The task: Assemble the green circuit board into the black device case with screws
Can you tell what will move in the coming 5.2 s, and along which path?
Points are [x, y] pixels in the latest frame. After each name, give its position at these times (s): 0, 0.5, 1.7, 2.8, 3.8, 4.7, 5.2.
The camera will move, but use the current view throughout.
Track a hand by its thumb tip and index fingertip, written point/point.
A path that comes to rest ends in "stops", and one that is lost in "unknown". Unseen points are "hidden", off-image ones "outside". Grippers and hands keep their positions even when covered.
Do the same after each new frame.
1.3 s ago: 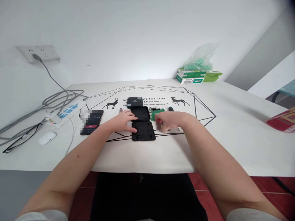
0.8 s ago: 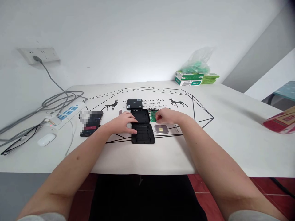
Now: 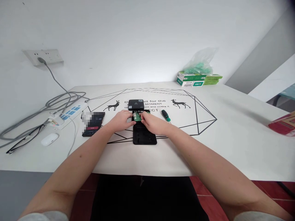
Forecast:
silver metal plate: hidden hidden hidden [162, 130] [143, 133] stops
green and black screwdriver: [166, 116] [166, 116] [166, 116] [166, 116] [166, 116] [166, 113] [147, 108]
right hand: [143, 119]/[144, 121] [141, 120]/[140, 122] [145, 122]/[149, 121] [163, 137]/[163, 129] [143, 141]/[146, 134] [163, 117]/[165, 115] [148, 107]/[149, 101]

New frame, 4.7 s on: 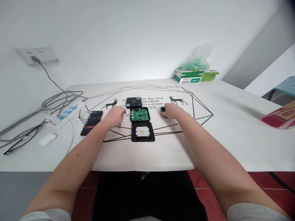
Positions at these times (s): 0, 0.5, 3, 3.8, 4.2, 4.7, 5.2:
green and black screwdriver: [164, 110] [145, 105] [147, 102] [142, 106] [138, 109] [139, 110] [141, 110]
left hand: [122, 114]/[125, 115] [122, 115]/[125, 116] [131, 113]/[134, 112] [136, 124]/[136, 124] [135, 127]/[137, 130] [132, 121]/[136, 124] [123, 113]/[126, 113]
right hand: [161, 114]/[163, 112] [146, 104]/[146, 98] [148, 103]/[150, 97] unknown

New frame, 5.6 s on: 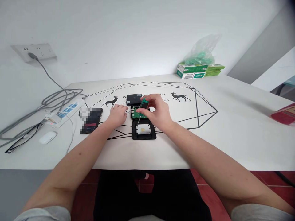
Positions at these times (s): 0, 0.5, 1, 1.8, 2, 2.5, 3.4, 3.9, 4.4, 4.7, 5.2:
left hand: [124, 113]/[128, 109] [124, 113]/[128, 113] [124, 112]/[127, 112] [126, 112]/[127, 114] [126, 112]/[127, 114] [125, 112]/[127, 114] [126, 112]/[127, 114] [127, 112]/[127, 115] [128, 111]/[128, 113] [131, 112]/[128, 116] [135, 116]/[133, 119]
right hand: [136, 110]/[143, 101] [142, 104]/[138, 98] [138, 107]/[144, 100] [140, 105]/[145, 101] [139, 107]/[147, 102] [140, 106]/[137, 100] [140, 106]/[141, 102] [143, 103]/[139, 100] [142, 104]/[142, 101] [142, 106]/[137, 100] [137, 108]/[138, 98]

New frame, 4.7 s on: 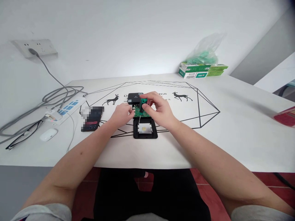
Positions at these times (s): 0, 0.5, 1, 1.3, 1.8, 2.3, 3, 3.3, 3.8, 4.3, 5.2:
green and black screwdriver: [143, 106] [144, 105] [154, 94] [152, 96] [141, 108] [139, 111] [142, 111] [143, 111] [141, 112] [145, 112] [143, 111]
left hand: [132, 111]/[129, 115] [136, 115]/[134, 118] [138, 115]/[137, 118] [139, 116]/[137, 119] [142, 131]/[139, 135] [136, 131]/[140, 134] [124, 109]/[127, 110] [123, 109]/[127, 110] [125, 111]/[129, 112] [128, 111]/[129, 114] [128, 111]/[128, 114]
right hand: [144, 105]/[139, 99] [139, 107]/[140, 97] [150, 96]/[158, 81] [147, 99]/[153, 83] [140, 113]/[135, 97] [138, 118]/[132, 102] [138, 115]/[141, 104] [139, 114]/[145, 106] [146, 106]/[138, 103] [137, 115]/[147, 103] [140, 109]/[144, 104]

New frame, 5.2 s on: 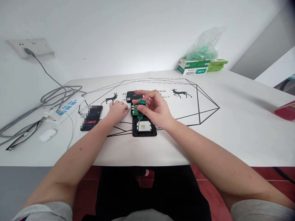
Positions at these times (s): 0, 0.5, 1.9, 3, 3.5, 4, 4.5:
green and black screwdriver: [141, 109] [138, 111] [155, 90] [148, 99] [148, 103] stops
left hand: [127, 109]/[127, 112] [126, 107]/[126, 110] [140, 114]/[134, 119] [141, 112]/[142, 112] [141, 123]/[142, 116] [140, 124]/[141, 117] [139, 120]/[140, 116]
right hand: [138, 107]/[142, 102] [141, 107]/[133, 101] [154, 92]/[163, 75] [144, 101]/[146, 88] [146, 107]/[145, 94] [143, 107]/[148, 96] [150, 99]/[149, 97]

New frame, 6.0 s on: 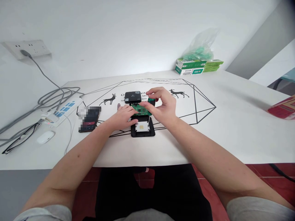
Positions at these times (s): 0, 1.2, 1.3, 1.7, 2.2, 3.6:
green circuit board: [141, 110] [141, 110] [141, 110] [141, 110] [141, 110] [137, 114]
black case lid: [143, 127] [143, 127] [143, 127] [143, 127] [143, 127] [123, 98]
black case base: [141, 110] [141, 110] [141, 110] [141, 110] [141, 110] [138, 116]
left hand: [137, 120]/[138, 116] [142, 127]/[144, 119] [142, 129]/[145, 121] [142, 133]/[143, 125] [142, 132]/[142, 126] [123, 100]/[121, 94]
right hand: [141, 102]/[149, 101] [148, 100]/[141, 101] [149, 99]/[141, 100] [144, 105]/[153, 99] [146, 103]/[151, 102] [144, 123]/[144, 124]

